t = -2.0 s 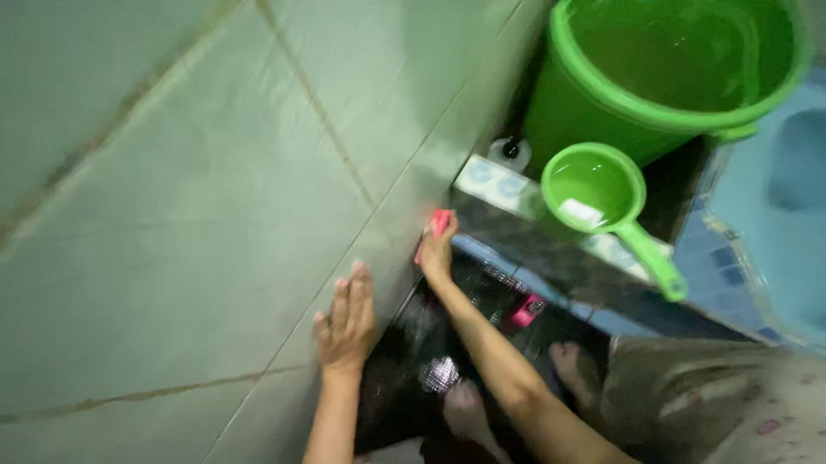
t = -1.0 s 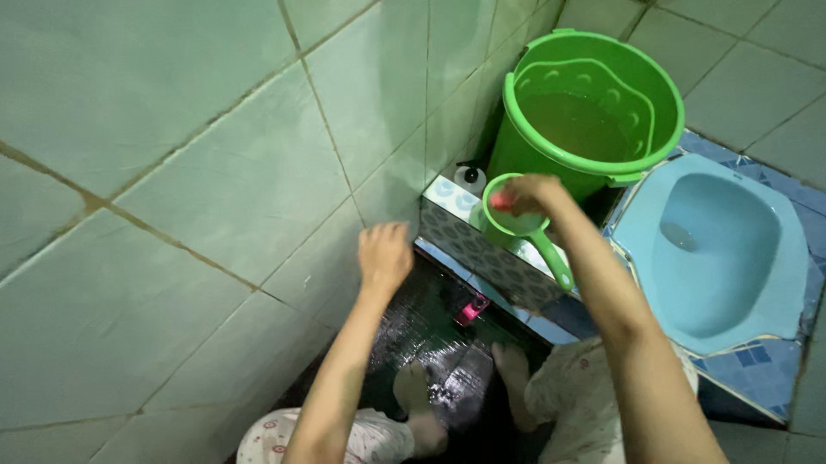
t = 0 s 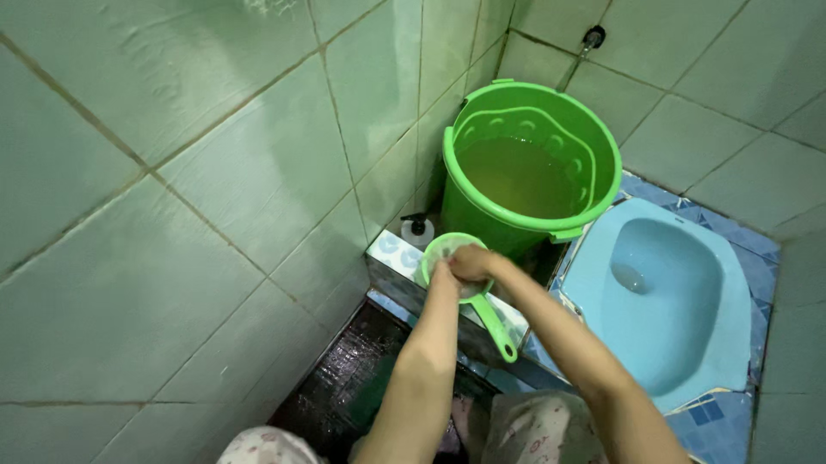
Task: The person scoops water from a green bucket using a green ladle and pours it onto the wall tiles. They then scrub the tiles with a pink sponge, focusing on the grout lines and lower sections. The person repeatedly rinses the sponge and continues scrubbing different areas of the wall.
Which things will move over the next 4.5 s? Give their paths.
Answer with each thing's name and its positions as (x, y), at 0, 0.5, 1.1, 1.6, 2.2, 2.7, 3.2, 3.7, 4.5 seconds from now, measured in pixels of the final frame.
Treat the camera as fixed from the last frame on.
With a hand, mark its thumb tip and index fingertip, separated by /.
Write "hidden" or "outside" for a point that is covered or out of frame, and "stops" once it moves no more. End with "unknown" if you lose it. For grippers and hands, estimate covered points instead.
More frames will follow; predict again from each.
green plastic ladle: (458, 272) (458, 272) (458, 272) (477, 207) hidden hidden hidden hidden hidden
pink sponge: (477, 266) (501, 252) (638, 272) stops
left hand: (466, 251)/(464, 254) (476, 260)/(475, 262) (467, 217)/(470, 210) (363, 81)/(372, 44) outside unknown
right hand: (451, 270)/(466, 273) (495, 271)/(495, 249) (528, 293)/(533, 295) (492, 236)/(489, 243) unknown

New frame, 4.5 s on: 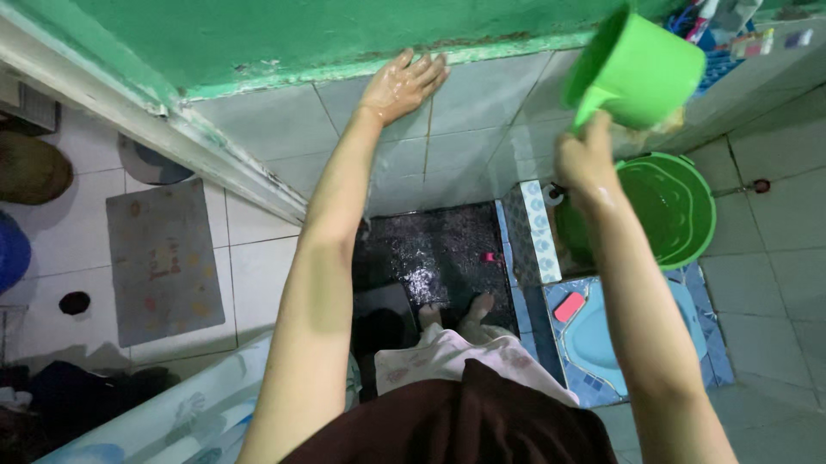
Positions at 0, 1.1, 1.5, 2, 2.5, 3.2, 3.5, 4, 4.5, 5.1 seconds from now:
green plastic ladle: (634, 73) (600, 66) (617, 233) (664, 239) (645, 220) (600, 166) (496, 105) (433, 125) (394, 158) (285, 119)
left hand: (422, 88)/(448, 66) (460, 133)/(466, 125) (512, 123)/(527, 96) (497, 124)/(507, 98) (504, 124)/(516, 100) (456, 112)/(455, 103) (427, 76)/(433, 86) (387, 133)/(397, 119) (351, 151)/(363, 145) (230, 128)/(214, 110)
right hand: (563, 135)/(583, 111) (553, 164)/(569, 142) (616, 280)/(624, 271) (642, 249)/(641, 251) (641, 229)/(642, 250) (661, 212)/(668, 232) (564, 118)/(581, 148) (502, 149)/(500, 143) (415, 188)/(412, 174) (301, 119)/(289, 102)

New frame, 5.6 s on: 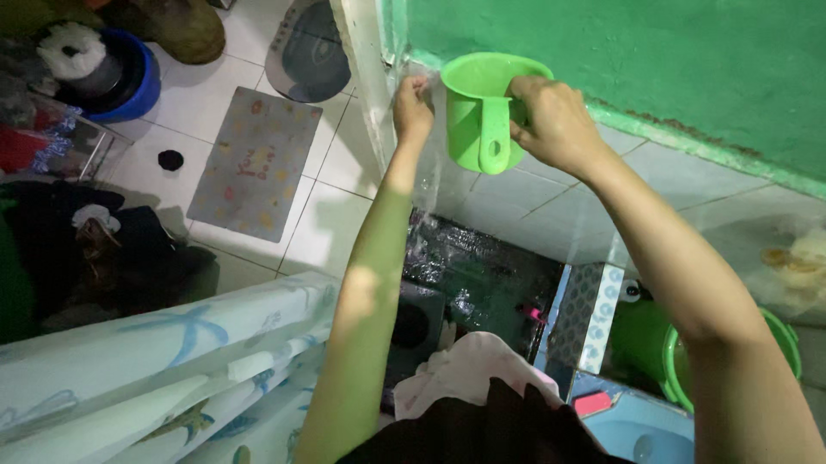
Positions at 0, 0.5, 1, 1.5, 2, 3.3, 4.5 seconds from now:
green plastic ladle: (492, 111) (463, 127) (597, 187) (748, 244) (732, 303) (704, 394) outside
pink sponge: (592, 403) (592, 403) (592, 403) (592, 403) (592, 403) (592, 403) outside
left hand: (423, 90)/(422, 85) (416, 136)/(411, 141) (505, 140)/(508, 134) (646, 176)/(649, 172) (676, 223)/(665, 231) (686, 383)/(678, 386) (605, 453)/(612, 461)
right hand: (509, 126)/(510, 99) (467, 136)/(478, 107) (594, 187)/(621, 162) (739, 255)/(775, 241) (732, 304)/(765, 295) (641, 457)/outside outside

